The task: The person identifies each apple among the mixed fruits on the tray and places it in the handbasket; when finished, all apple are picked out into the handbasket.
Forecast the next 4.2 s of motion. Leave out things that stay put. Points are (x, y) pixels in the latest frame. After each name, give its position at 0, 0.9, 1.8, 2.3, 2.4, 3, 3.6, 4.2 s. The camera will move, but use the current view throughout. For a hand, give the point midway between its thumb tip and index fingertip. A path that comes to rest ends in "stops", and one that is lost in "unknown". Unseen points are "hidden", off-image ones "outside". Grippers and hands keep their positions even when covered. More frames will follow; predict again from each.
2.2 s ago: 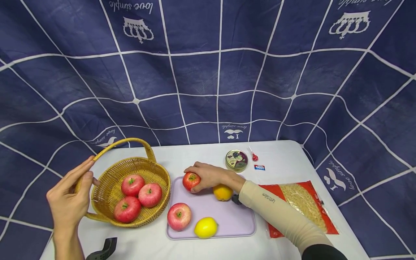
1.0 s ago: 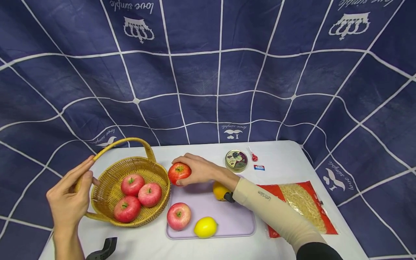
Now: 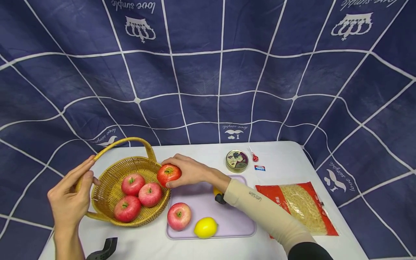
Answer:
deep red apple: (169, 176) (162, 178) (156, 178) (154, 176) (154, 176) (152, 174) stops
right hand: (160, 178) (153, 180) (147, 181) (145, 178) (145, 178) (143, 175) stops

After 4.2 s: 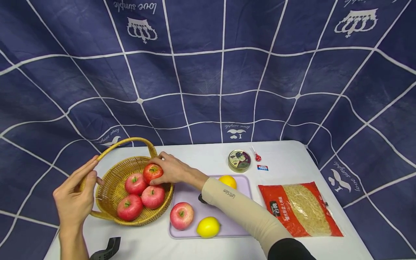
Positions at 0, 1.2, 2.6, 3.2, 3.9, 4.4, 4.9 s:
deep red apple: (153, 174) (151, 182) (145, 186) stops
right hand: (144, 175) (142, 183) (141, 186) (141, 186) (143, 184) (147, 187) (158, 201)

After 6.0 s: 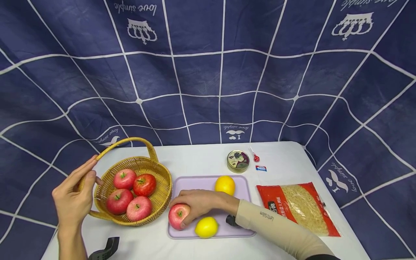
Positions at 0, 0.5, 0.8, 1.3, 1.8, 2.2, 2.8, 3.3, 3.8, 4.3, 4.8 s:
pink-red apple with a pale top: (180, 217) (180, 217) (180, 217) (180, 217) (180, 218) (180, 216) (176, 211) (171, 203) (161, 201) (156, 193) (155, 191)
right hand: (172, 222) (172, 223) (173, 224) (173, 223) (172, 223) (172, 223) (169, 217) (162, 208) (152, 205) (147, 198) (146, 196)

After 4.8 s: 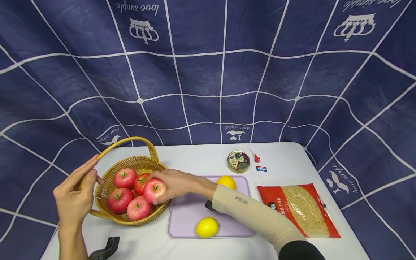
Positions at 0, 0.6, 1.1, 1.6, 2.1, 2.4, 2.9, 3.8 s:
pink-red apple with a pale top: (155, 191) (155, 191) (155, 191) (153, 197) stops

